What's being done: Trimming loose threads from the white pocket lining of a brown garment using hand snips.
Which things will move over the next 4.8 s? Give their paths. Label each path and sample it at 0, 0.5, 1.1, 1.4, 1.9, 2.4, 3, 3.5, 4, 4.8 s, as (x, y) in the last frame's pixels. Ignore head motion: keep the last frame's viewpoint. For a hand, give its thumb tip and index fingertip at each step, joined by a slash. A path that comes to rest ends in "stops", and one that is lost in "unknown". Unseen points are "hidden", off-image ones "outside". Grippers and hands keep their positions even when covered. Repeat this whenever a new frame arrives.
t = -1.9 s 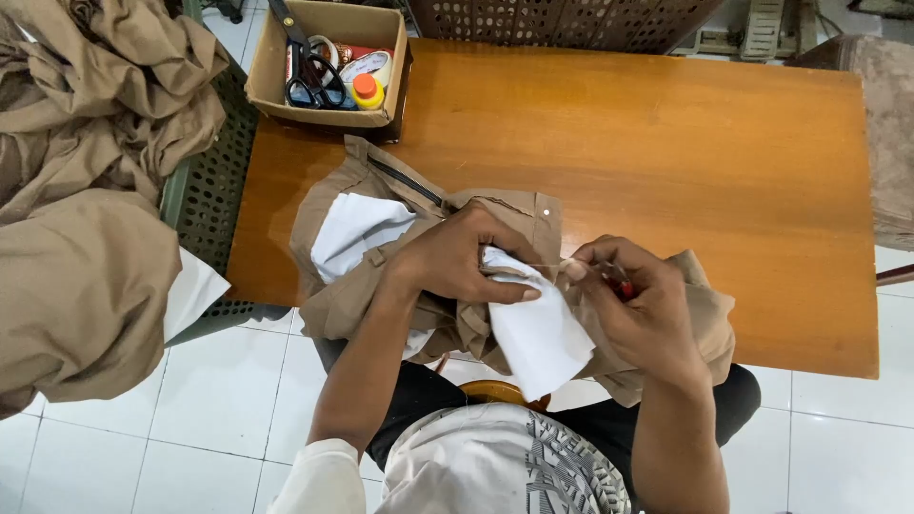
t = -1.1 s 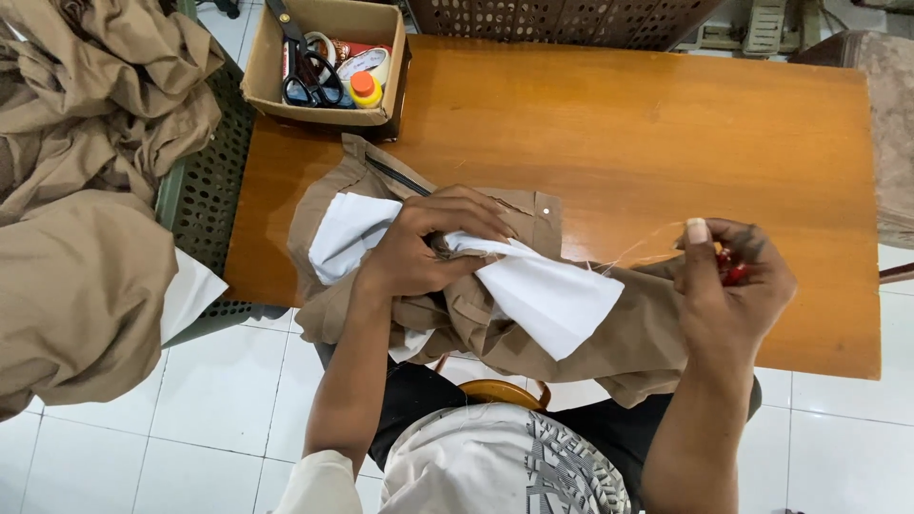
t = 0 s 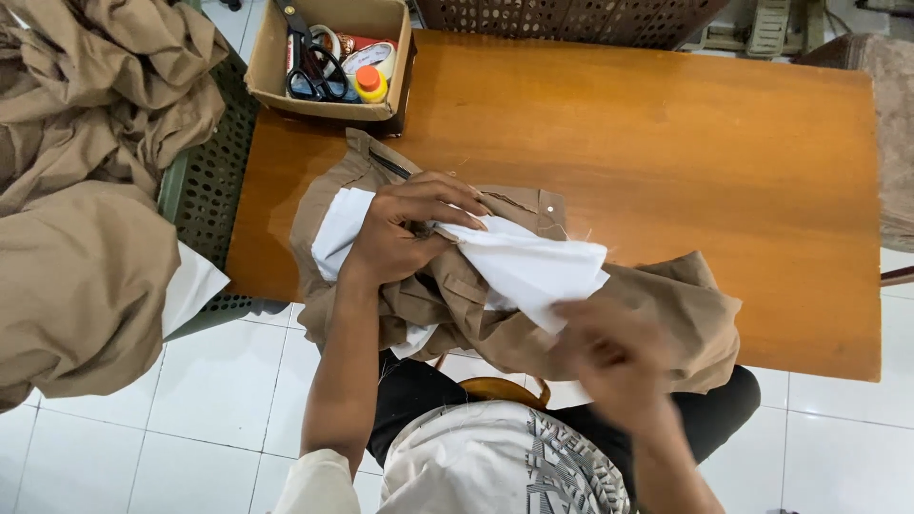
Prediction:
brown trousers with white pocket lining: (503, 284) (506, 288) (525, 295) (527, 295) (536, 295) (537, 296) (540, 282) (540, 275) stops
red-handled thread snips: (607, 351) (621, 293) (650, 305) (664, 317) (731, 316) (751, 322) (673, 338) (650, 338) (660, 338) (642, 339)
left hand: (464, 228)/(479, 227) (476, 249)/(480, 252) (572, 339)/(570, 265) (567, 330)/(556, 306) (565, 334)/(550, 312) (559, 332)/(550, 313) (546, 327)/(552, 324) (549, 323)/(550, 325) (564, 335)/(562, 318) (572, 339)/(563, 321)
right hand: (595, 344)/(559, 323) (572, 281)/(566, 279) (582, 283)/(584, 273) (594, 290)/(604, 282) (659, 277)/(668, 278) (680, 274)/(685, 279) (619, 319)/(606, 294) (593, 322)/(588, 326) (606, 315)/(609, 325) (585, 320)/(586, 319)

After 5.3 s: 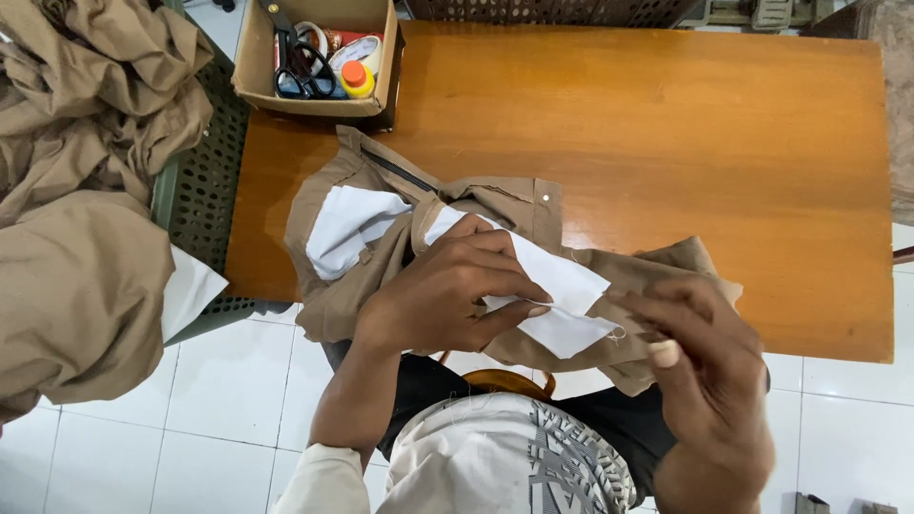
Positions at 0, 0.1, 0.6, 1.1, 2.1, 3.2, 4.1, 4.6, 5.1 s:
brown trousers with white pocket lining: (526, 266) (529, 266) (529, 264) (529, 263) (520, 271) (536, 272) (466, 247) (538, 290) (534, 289)
red-handled thread snips: (657, 338) (631, 339) (586, 318) (581, 316) (653, 329) (641, 336) (675, 321) (681, 326) (618, 320)
left hand: (544, 315)/(549, 305) (546, 314)/(552, 305) (547, 314)/(557, 308) (547, 316)/(556, 309) (529, 326)/(531, 332) (562, 324)/(553, 312) (612, 301)/(609, 295) (599, 301)/(601, 300) (596, 294)/(597, 296)
right hand: (667, 344)/(622, 296) (620, 341)/(611, 298) (587, 327)/(581, 303) (581, 325)/(576, 306) (617, 337)/(606, 313) (590, 315)/(594, 319) (627, 299)/(637, 312) (639, 308)/(648, 275) (633, 330)/(614, 305)

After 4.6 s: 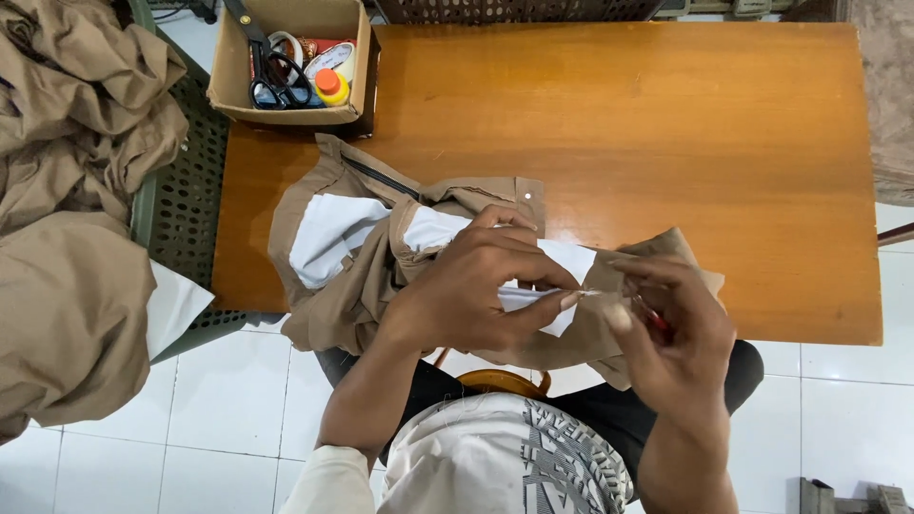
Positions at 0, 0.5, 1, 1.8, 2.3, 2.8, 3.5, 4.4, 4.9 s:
brown trousers with white pocket lining: (511, 290) (506, 290) (503, 290) (503, 270) (489, 264) (480, 268) (484, 266) (480, 262) (488, 270)
red-handled thread snips: (654, 320) (594, 317) (587, 311) (662, 314) (634, 305) (577, 296) (587, 292) (697, 367) (724, 299)
left hand: (571, 299)/(574, 297) (566, 292)/(569, 294) (567, 297)/(572, 296) (516, 350)/(525, 350) (467, 404)/(480, 399) (468, 398)/(477, 398) (470, 393)/(482, 393) (493, 295)/(498, 294) (527, 276)/(552, 255)
right hand: (612, 304)/(621, 270) (609, 326)/(590, 301) (595, 314)/(578, 352) (625, 305)/(639, 301) (547, 324)/(610, 287) (528, 306)/(546, 271) (537, 285)/(578, 297) (606, 328)/(665, 369) (632, 273)/(688, 315)

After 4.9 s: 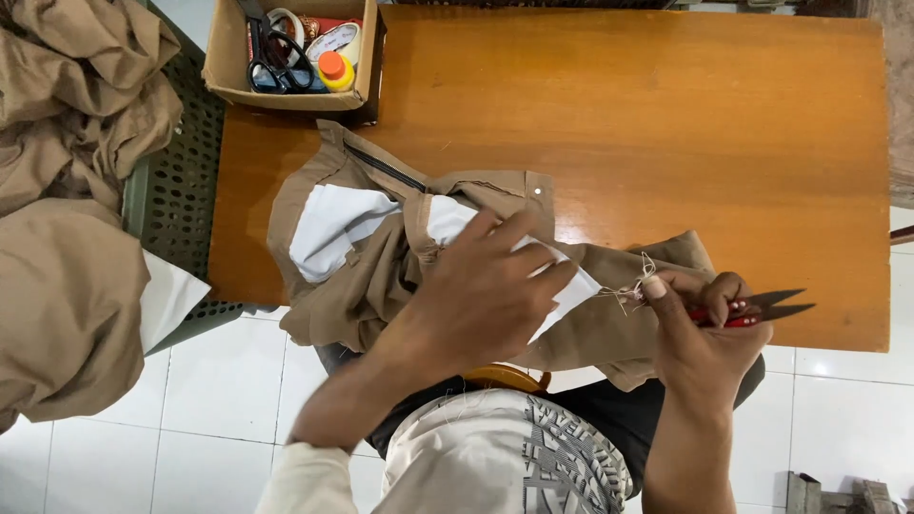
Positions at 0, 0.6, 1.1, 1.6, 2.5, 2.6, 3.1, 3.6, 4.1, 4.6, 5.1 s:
brown trousers with white pocket lining: (500, 271) (496, 302) (496, 297) (494, 298) (506, 282) (507, 282) (509, 282) (504, 282) (507, 286) (502, 291) (511, 294)
red-handled thread snips: (748, 310) (753, 306) (735, 342) (629, 368) (589, 299) (589, 299) (586, 298) (644, 312) (632, 321) (612, 349) (560, 391)
left hand: (543, 281)/(571, 260) (580, 296)/(569, 294) (563, 281)/(567, 271) (571, 277)/(570, 277) (562, 289)/(578, 293) (559, 288)/(578, 295) (556, 291)/(574, 295) (543, 298)/(559, 300) (544, 313)/(564, 306) (530, 318)/(554, 329) (534, 320)/(538, 328)
right hand: (651, 279)/(709, 324) (667, 264)/(715, 323) (646, 338)/(714, 372) (606, 362)/(624, 376) (590, 302)/(570, 285) (590, 299)/(568, 286) (589, 300)/(571, 289) (608, 306)/(612, 287) (582, 306)/(605, 333) (570, 354)/(563, 326) (564, 388)/(544, 398)

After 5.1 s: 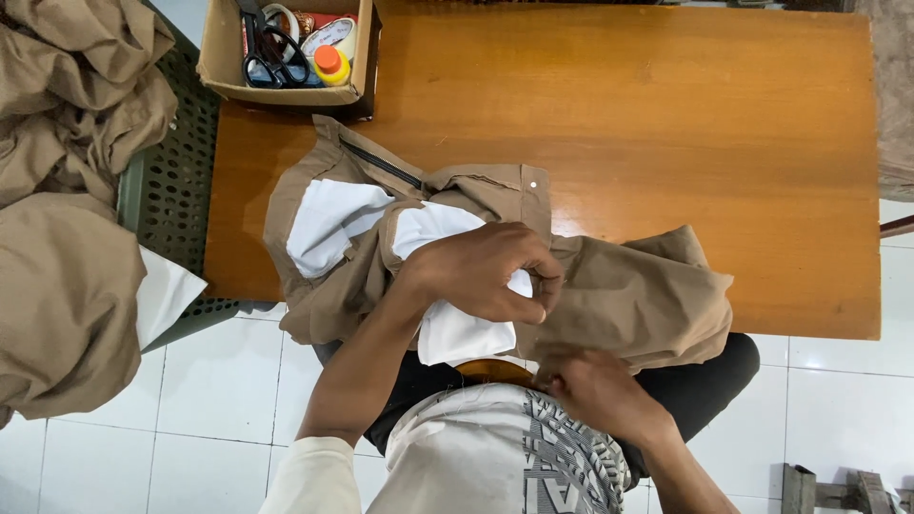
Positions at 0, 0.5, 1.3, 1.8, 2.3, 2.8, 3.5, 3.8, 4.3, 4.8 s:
brown trousers with white pocket lining: (508, 283) (508, 286) (504, 269) (494, 279) (481, 267) (480, 272) (459, 258) (443, 226) (430, 242) (422, 241)
red-handled thread snips: (557, 383) (624, 346) (586, 377) (523, 406) (621, 340) (633, 328) (603, 324) (617, 300) (605, 314) (606, 320)
left hand: (532, 308)/(535, 316) (526, 321)/(528, 323) (515, 280)/(572, 281) (530, 223)/(559, 211) (429, 278)/(355, 230) (429, 260)/(425, 239) (505, 159)/(466, 159) (490, 226)/(470, 275) (531, 285)/(557, 346) (553, 296)/(538, 280)
right hand: (561, 379)/(541, 390) (580, 331)/(576, 312) (542, 376)/(541, 383) (457, 373)/(487, 342) (575, 299)/(582, 311) (585, 301)/(588, 328) (559, 307)/(541, 345) (572, 283)/(567, 320) (557, 290)/(555, 337) (557, 293)/(548, 316)

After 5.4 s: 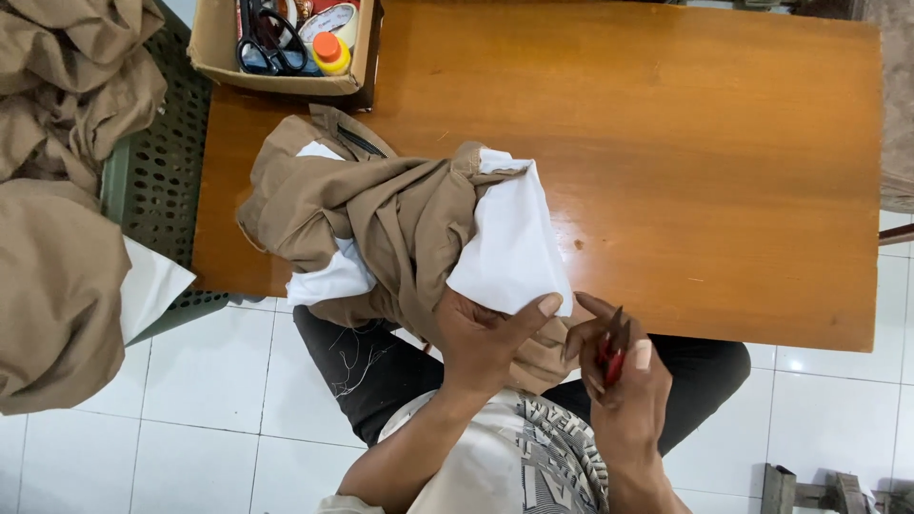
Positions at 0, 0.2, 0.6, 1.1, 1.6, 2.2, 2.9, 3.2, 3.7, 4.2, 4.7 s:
red-handled thread snips: (614, 348) (590, 346) (579, 339) (581, 337) (581, 337) (582, 338) (578, 354) stops
left hand: (553, 297)/(502, 237) (560, 303)/(524, 263) (563, 311)/(529, 280) (565, 311)/(535, 281) (569, 312)/(540, 308) (568, 314)/(533, 278) (569, 312)/(533, 319) (568, 313)/(541, 290) (572, 313)/(536, 282) (570, 314)/(532, 266) (568, 316)/(541, 300)
right hand: (642, 337)/(583, 295) (587, 353)/(581, 301) (581, 347)/(575, 303) (583, 343)/(564, 306) (585, 341)/(549, 334) (589, 344)/(578, 310) (585, 341)/(556, 325) (587, 340)/(565, 312) (588, 340)/(556, 356) (588, 343)/(566, 317) (586, 346)/(555, 330)

